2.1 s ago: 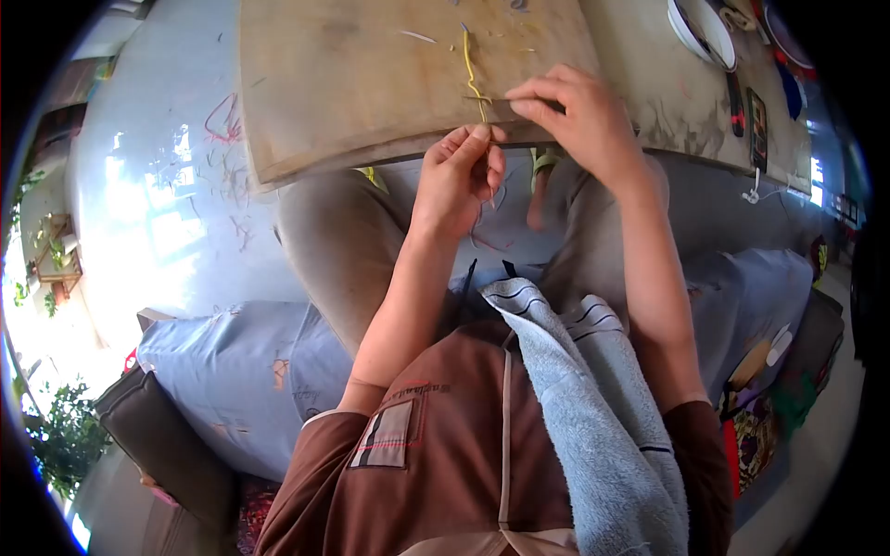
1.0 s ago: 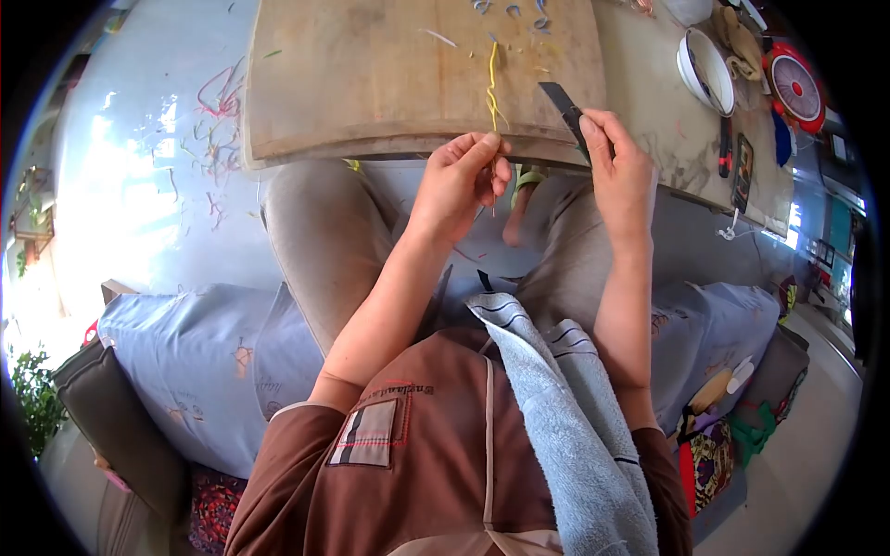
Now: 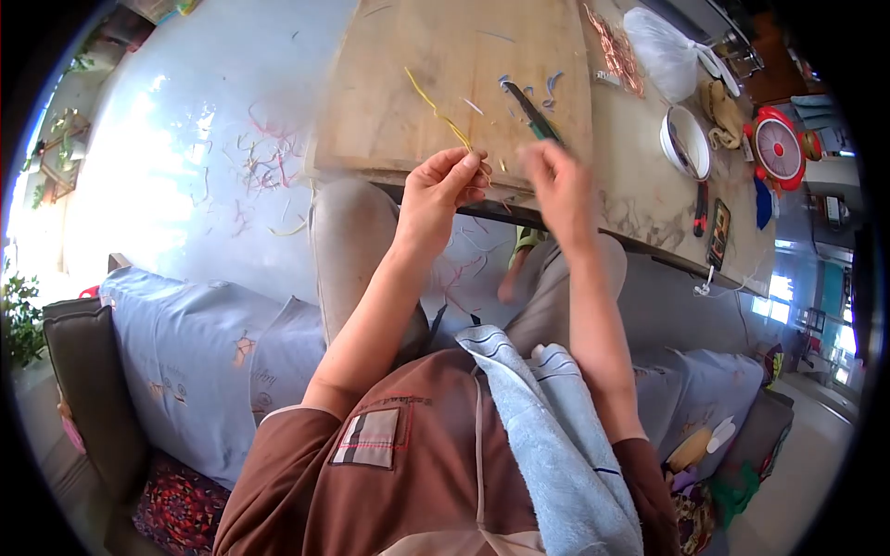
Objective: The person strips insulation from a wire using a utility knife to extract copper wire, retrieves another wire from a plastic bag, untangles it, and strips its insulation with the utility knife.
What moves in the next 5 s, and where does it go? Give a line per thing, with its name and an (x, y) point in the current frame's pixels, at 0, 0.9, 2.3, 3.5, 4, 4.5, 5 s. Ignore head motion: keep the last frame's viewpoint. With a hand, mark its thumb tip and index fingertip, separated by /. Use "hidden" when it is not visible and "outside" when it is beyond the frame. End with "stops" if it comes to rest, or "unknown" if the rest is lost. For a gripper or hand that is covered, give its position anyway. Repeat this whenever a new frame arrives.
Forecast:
yellow insulated wire: (448, 122) (448, 194) (504, 212) (509, 238) (527, 261) (534, 258) (519, 234)
left hand: (470, 159)/(481, 155) (402, 173)/(409, 158) (495, 241)/(510, 248) (501, 248)/(516, 262) (515, 281)/(514, 295) (503, 270)/(516, 264) (490, 251)/(497, 234)
right hand: (522, 157)/(527, 159) (535, 286)/(522, 296) (505, 204)/(503, 206) (543, 209)/(530, 215) (554, 232)/(545, 240) (567, 212)/(560, 224) (537, 220)/(529, 217)

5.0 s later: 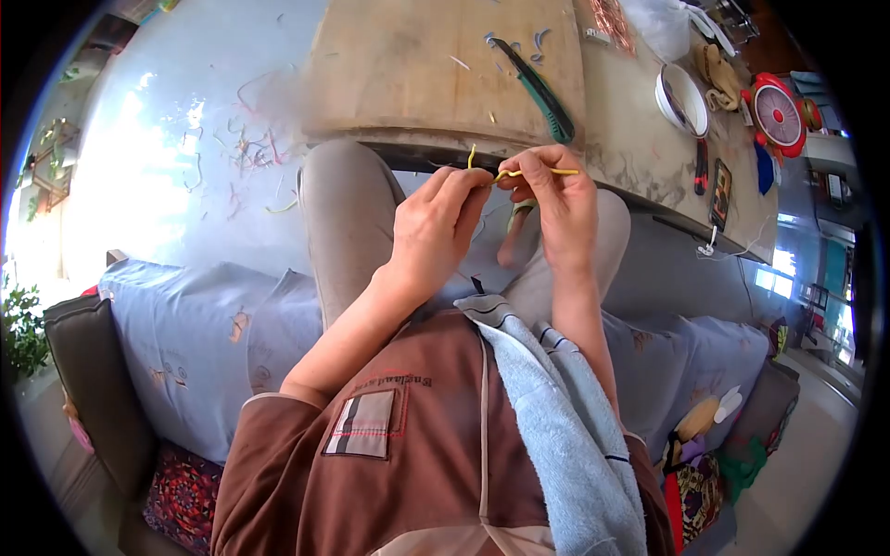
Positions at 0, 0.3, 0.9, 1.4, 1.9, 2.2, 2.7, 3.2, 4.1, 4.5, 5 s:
yellow insulated wire: (509, 174) (509, 181) (489, 180) (470, 149) (474, 121) (476, 121) (479, 125) (478, 118) (483, 113) (484, 107) (491, 120)
green utility knife: (537, 90) (537, 90) (537, 90) (527, 79) (537, 72) (548, 112) (540, 139) (526, 142) (529, 144) (532, 139) (541, 104)
left hand: (480, 194)/(486, 176) (489, 208)/(497, 203) (477, 198)/(488, 200) (467, 169)/(475, 169) (479, 140)/(492, 144) (478, 134)/(491, 137) (480, 142)/(485, 143) (480, 142)/(486, 148) (478, 136)/(485, 145) (477, 136)/(485, 141) (487, 142)/(496, 146)
right hand: (526, 156)/(519, 157) (534, 149)/(528, 158) (480, 174)/(476, 179) (538, 111)/(542, 116) (538, 83)/(539, 59) (549, 121)/(554, 101) (536, 147)/(532, 121) (518, 155)/(505, 137) (521, 158)/(504, 136) (520, 150)/(506, 130) (530, 113)/(519, 94)

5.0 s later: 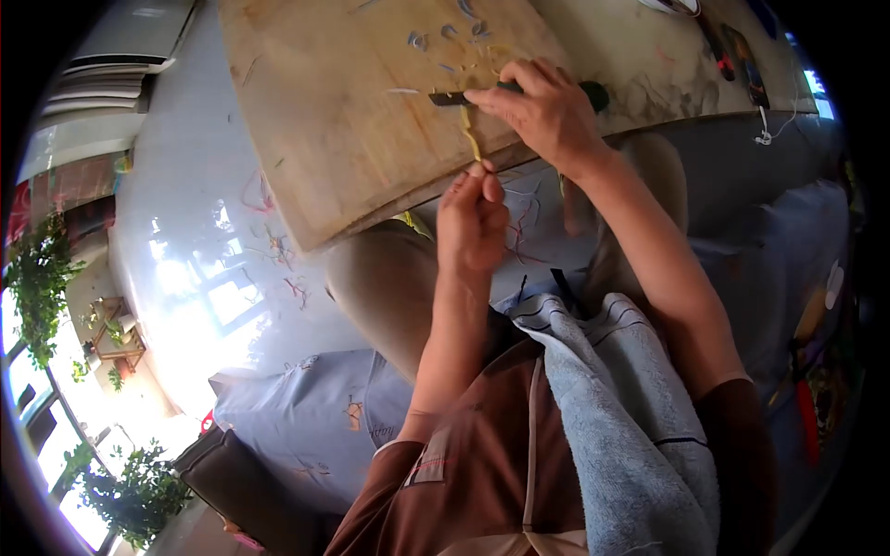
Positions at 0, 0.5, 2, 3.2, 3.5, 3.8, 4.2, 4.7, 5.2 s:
green utility knife: (512, 92) (542, 147) (511, 121) (520, 122) (545, 130) (542, 152) (525, 143) stops
right hand: (507, 107)/(481, 95) (528, 165)/(517, 153) (485, 141)/(480, 133) (494, 129)/(489, 119) (517, 129)/(516, 117) (518, 153)/(512, 140) (507, 152)/(498, 140) stops

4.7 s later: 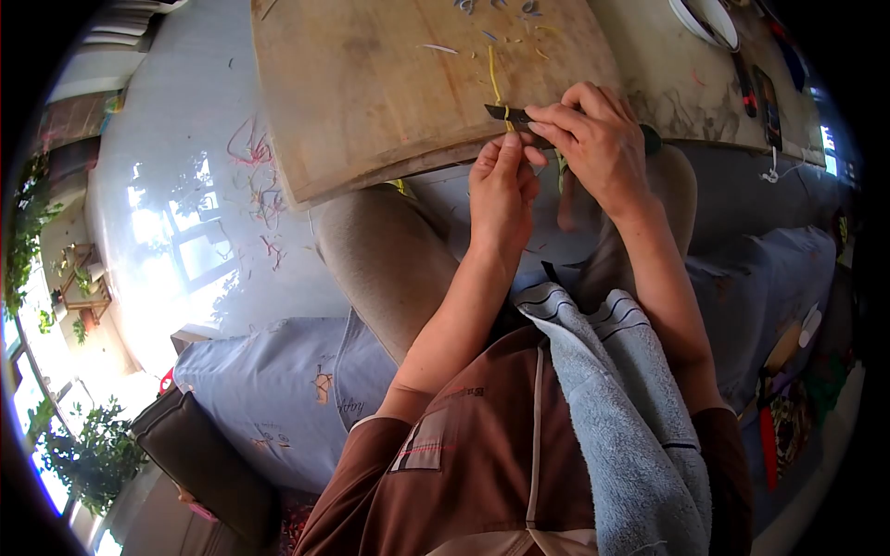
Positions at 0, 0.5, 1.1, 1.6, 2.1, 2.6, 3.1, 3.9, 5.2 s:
yellow insulated wire: (499, 100) (497, 96) (505, 111) (493, 108) (502, 122) (499, 106) stops
green utility knife: (569, 122) (563, 127) (573, 118) (584, 113) (564, 109) (564, 116) (558, 112) (567, 120) (569, 115)
left hand: (508, 133)/(525, 139) (517, 134)/(525, 144) (517, 137)/(529, 146) (500, 138)/(510, 146) (499, 153)/(483, 144) (515, 132)/(535, 146) stops
right hand: (546, 129)/(541, 115) (539, 129)/(536, 117) (539, 117)/(543, 110) (551, 111)/(550, 100) (534, 112)/(533, 102) (538, 126)/(533, 113) (536, 123)/(529, 107) (543, 128)/(538, 115) (545, 123)/(536, 109)

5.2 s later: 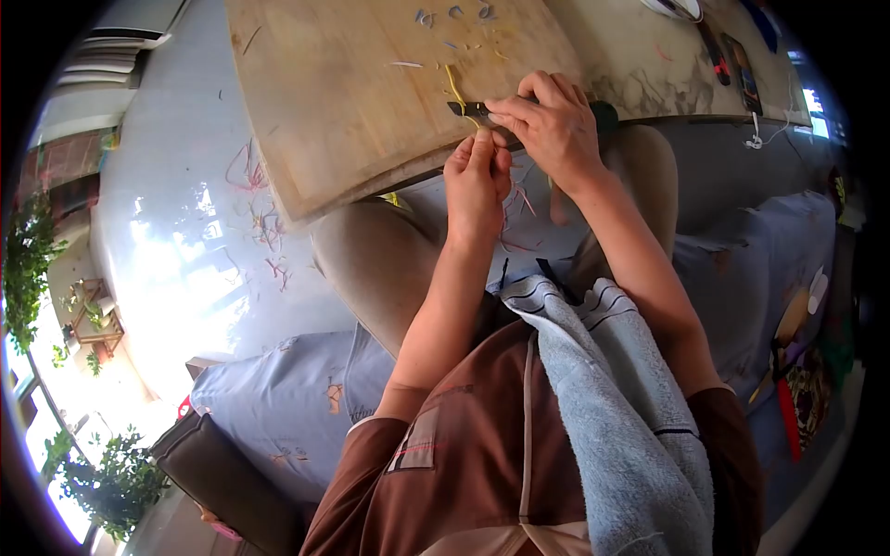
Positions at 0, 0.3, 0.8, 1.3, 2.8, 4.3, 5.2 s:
yellow insulated wire: (463, 108) (461, 107) (459, 107) (475, 111) (482, 110) (500, 112) (488, 107)
green utility knife: (531, 110) (526, 105) (520, 104) (536, 97) (538, 98) (522, 56) (539, 88)
left hand: (484, 131)/(497, 141) (484, 130)/(498, 142) (480, 129)/(498, 141) (491, 130)/(507, 141) (496, 125)/(513, 140) (518, 135)/(532, 149) (504, 127)/(519, 141)
right hand: (510, 120)/(499, 108) (508, 116)/(497, 102) (503, 118)/(492, 104) (515, 104)/(504, 91) (517, 107)/(512, 99) (492, 50)/(488, 42) (514, 93)/(508, 82)

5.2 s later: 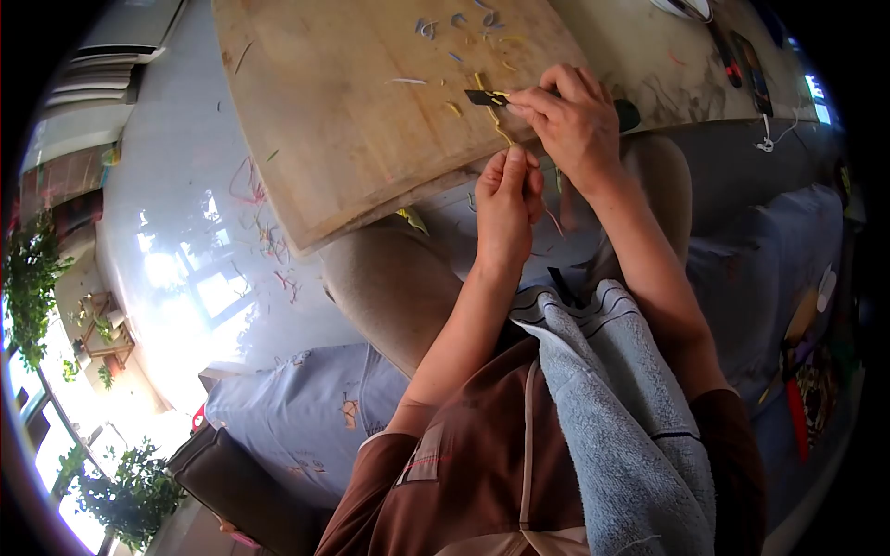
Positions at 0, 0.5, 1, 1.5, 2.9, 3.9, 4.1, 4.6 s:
yellow insulated wire: (498, 126) (500, 127) (497, 123) (500, 120) (598, 455) (694, 426) (705, 464) (726, 399)
green utility knife: (551, 103) (531, 93) (531, 89) (518, 53) (518, 21) stops
left hand: (515, 148)/(531, 163) (515, 147)/(535, 161) (513, 145)/(530, 157) (516, 146)/(533, 161) (563, 472)/(579, 466) (693, 448)/(703, 427) (710, 492)/(719, 476) (697, 418)/(699, 404)
right hand: (525, 110)/(518, 98) (503, 99)/(497, 90) (494, 90)/(494, 83) (479, 52)/(480, 44) (613, 451)/(605, 437) (702, 410)/(693, 412) (704, 445)/(697, 446) (762, 386)/(726, 393)

